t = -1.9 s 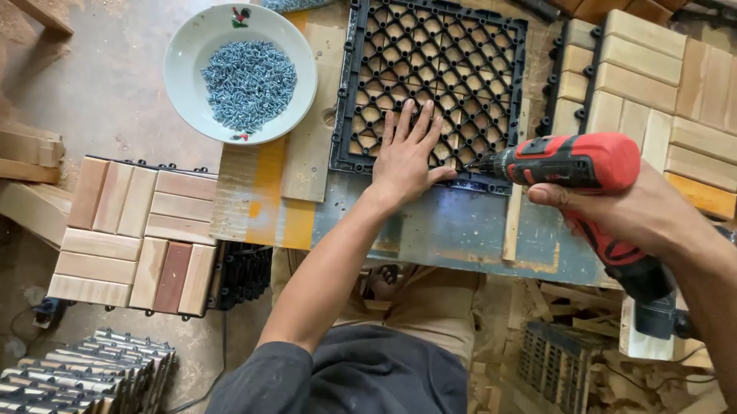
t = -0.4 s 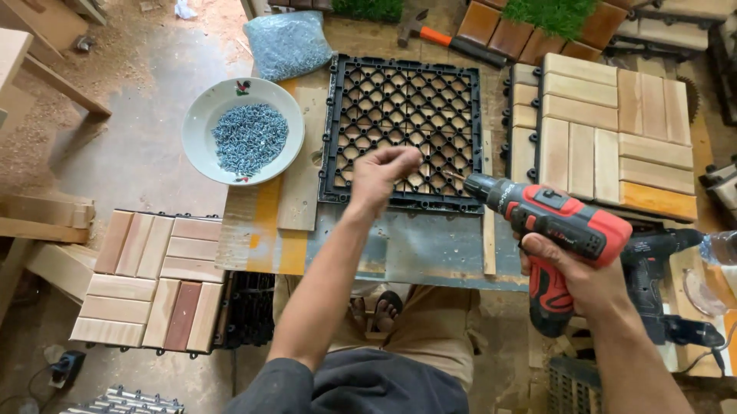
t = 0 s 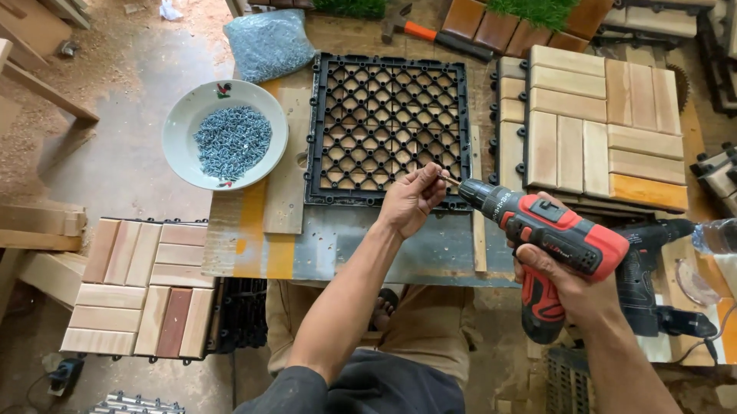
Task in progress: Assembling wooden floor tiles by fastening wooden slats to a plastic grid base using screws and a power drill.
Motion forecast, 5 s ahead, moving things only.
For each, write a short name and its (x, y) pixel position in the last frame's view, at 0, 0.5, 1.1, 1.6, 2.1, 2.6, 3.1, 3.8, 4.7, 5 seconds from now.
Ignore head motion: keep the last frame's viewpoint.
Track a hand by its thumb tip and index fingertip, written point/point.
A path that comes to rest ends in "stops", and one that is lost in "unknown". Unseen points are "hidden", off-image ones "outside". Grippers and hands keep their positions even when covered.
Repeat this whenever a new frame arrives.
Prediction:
red and black cordless drill: (553, 239) (544, 247) (572, 182) (539, 159) (522, 155) (559, 163) (530, 214) (587, 195) (527, 100) (512, 110)
small silver screw: (440, 176) (448, 178) (463, 173) hidden hidden hidden hidden hidden hidden hidden
small silver screw: hidden hidden hidden hidden hidden hidden (412, 153) (467, 156) hidden hidden
left hand: (433, 169)/(442, 172) (438, 169)/(451, 176) (449, 191)/(418, 139) (450, 191)/(419, 141) (444, 189)/(423, 143) (254, 144)/(250, 147) (392, 149)/(400, 147) (447, 152)/(444, 157) (456, 176)/(424, 127) (301, 125)/(277, 107)
right hand: (522, 250)/(524, 236) (516, 276)/(541, 209) (541, 210)/(549, 205) (517, 194)/(535, 195) (522, 190)/(507, 170) (533, 197)/(530, 173) (498, 235)/(516, 166) (556, 225)/(561, 159) (516, 137)/(524, 138) (514, 146)/(498, 124)

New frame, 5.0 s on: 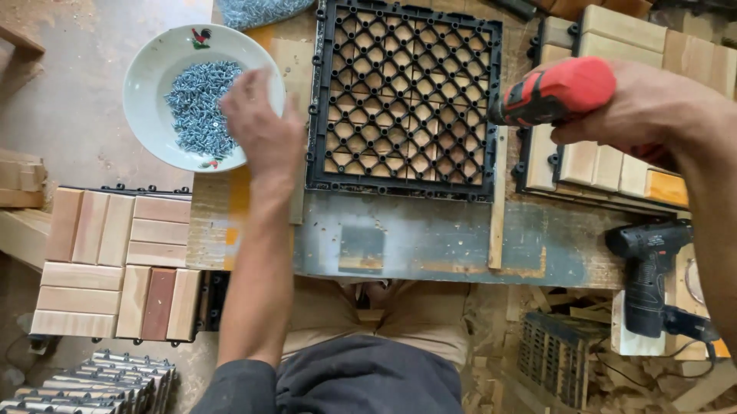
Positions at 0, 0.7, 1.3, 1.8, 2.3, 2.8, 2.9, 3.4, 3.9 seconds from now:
red and black cordless drill: (561, 95) (637, 187) (578, 238) (572, 242) (592, 127) (606, 72) (603, 70) (587, 51) (573, 76)
small silver screw: hidden hidden (422, 142) (436, 156) (466, 120) (484, 89) (486, 91) hidden hidden
left hand: (297, 91)/(267, 66) (229, 104)/(226, 108) (406, 139)/(411, 130) (426, 153)/(437, 156) (446, 152)/(402, 91) (446, 152)/(405, 92) (447, 153)/(405, 93) (446, 153)/(403, 96) (450, 130)/(417, 70)
right hand: (557, 142)/(539, 111) (591, 217)/(601, 187) (535, 260)/(562, 178) (535, 267)/(559, 191) (553, 166)/(552, 114) (564, 116)/(564, 89) (565, 114)/(570, 92) (561, 97)/(575, 82) (561, 125)/(563, 114)

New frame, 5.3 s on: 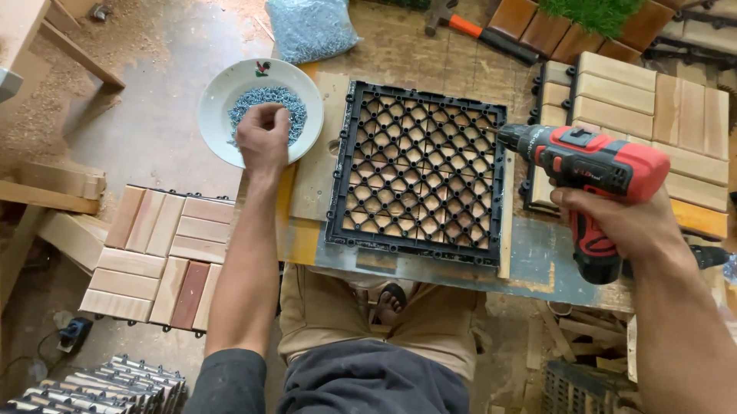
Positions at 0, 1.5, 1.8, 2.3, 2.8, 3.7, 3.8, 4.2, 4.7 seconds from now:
red and black cordless drill: (599, 173) (604, 138) (582, 128) (570, 116) (603, 135) (545, 208) (547, 209) (569, 209) (592, 100)
small silver screw: hidden hidden hidden hidden hidden (432, 150) (434, 151) (458, 165) (490, 104)
left hand: (283, 111)/(282, 106) (488, 180)/(459, 121) (487, 181)/(459, 123) (486, 185)/(458, 127) (285, 128)/(267, 120) (428, 139)/(437, 148) (429, 140)/(436, 148) (453, 146)/(458, 159) (477, 160)/(444, 114)
right hand: (557, 197)/(565, 184) (573, 167)/(575, 158) (556, 159)/(555, 140) (564, 155)/(570, 153) (573, 169)/(578, 136) (511, 232)/(527, 170) (512, 233)/(532, 171) (544, 241)/(559, 166) (564, 131)/(564, 119)

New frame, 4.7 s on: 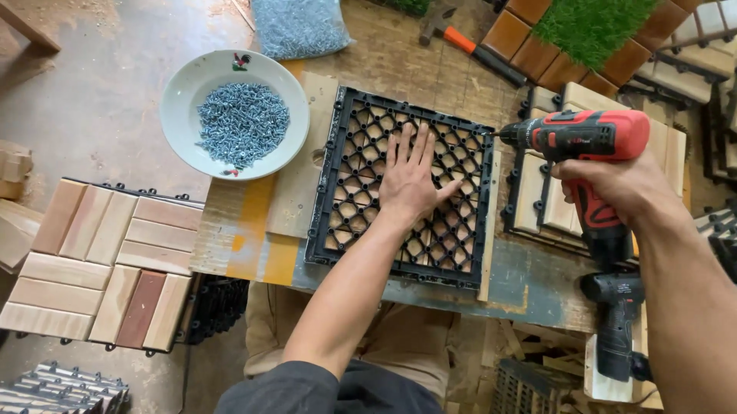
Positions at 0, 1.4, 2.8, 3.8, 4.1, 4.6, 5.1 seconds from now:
red and black cordless drill: (587, 144) (547, 119) (486, 232) (488, 254) (491, 261) (555, 188) (520, 109)
small silver screw: hidden hidden hidden (388, 167) (392, 173) (407, 148) (424, 120)
left hand: (464, 183)/(432, 132) (256, 136)/(229, 121) (253, 118)/(245, 113) (378, 159)/(381, 157) (382, 165)/(384, 161) (417, 139)/(406, 128) (436, 154)/(399, 106)
right hand: (558, 171)/(558, 158) (529, 157)/(528, 140) (460, 252)/(464, 230) (453, 269)/(485, 214) (454, 276)/(489, 218) (517, 207)/(531, 191) (490, 141)/(496, 122)

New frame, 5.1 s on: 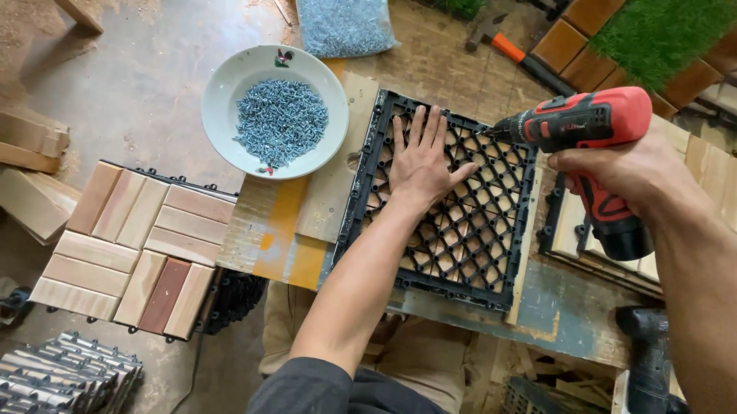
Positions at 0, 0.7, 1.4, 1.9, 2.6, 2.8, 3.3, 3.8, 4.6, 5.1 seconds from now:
red and black cordless drill: (587, 132) (570, 101) (569, 108) (545, 223) (547, 235) (561, 229) (559, 122) (541, 83) (557, 117) (490, 210)
left hand: (477, 167)/(443, 113) (477, 166)/(443, 114) (299, 125)/(295, 126) (400, 140)/(402, 129) (433, 144)/(436, 154) (443, 155)/(449, 165) (459, 169)/(424, 115) (459, 169)/(426, 116) (291, 114)/(286, 117) (302, 103)/(302, 109)
right hand: (549, 163)/(557, 144) (541, 142)/(540, 105) (554, 155)/(563, 151) (503, 246)/(516, 221) (512, 252)/(538, 196) (535, 263)/(553, 188) (532, 161)/(528, 130) (523, 129)/(524, 121) (525, 160)/(528, 111) (457, 238)/(469, 218)

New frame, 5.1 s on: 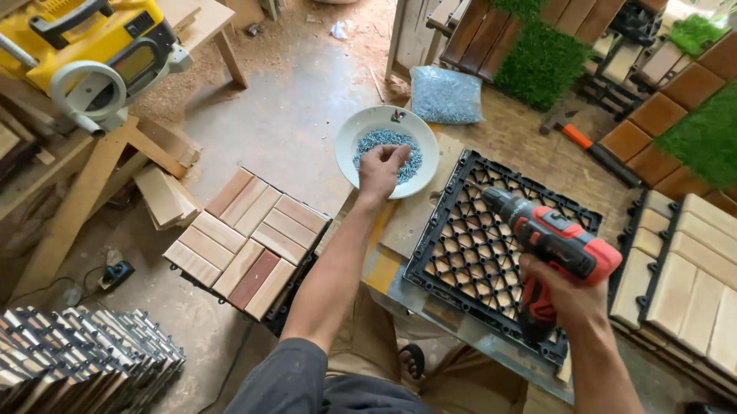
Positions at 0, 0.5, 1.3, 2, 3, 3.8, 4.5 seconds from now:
red and black cordless drill: (555, 241) (542, 249) (577, 253) (580, 152) (589, 168) (556, 252) (543, 167)
small silver screw: hidden (455, 178) (489, 192) hidden hidden hidden hidden
small silver screw: hidden hidden hidden hidden hidden (468, 189) (467, 163)
left hand: (409, 147)/(405, 153) (446, 166)/(457, 176) (476, 177)/(492, 206) (507, 218)/(479, 174) (390, 151)/(395, 150) (462, 180)/(466, 191) (479, 210)/(455, 182)
right hand: (524, 261)/(536, 247) (483, 262)/(503, 256) (548, 273)/(576, 216) (557, 181)/(559, 169) (561, 197)/(566, 166) (526, 268)/(551, 219) (523, 193)/(525, 174)

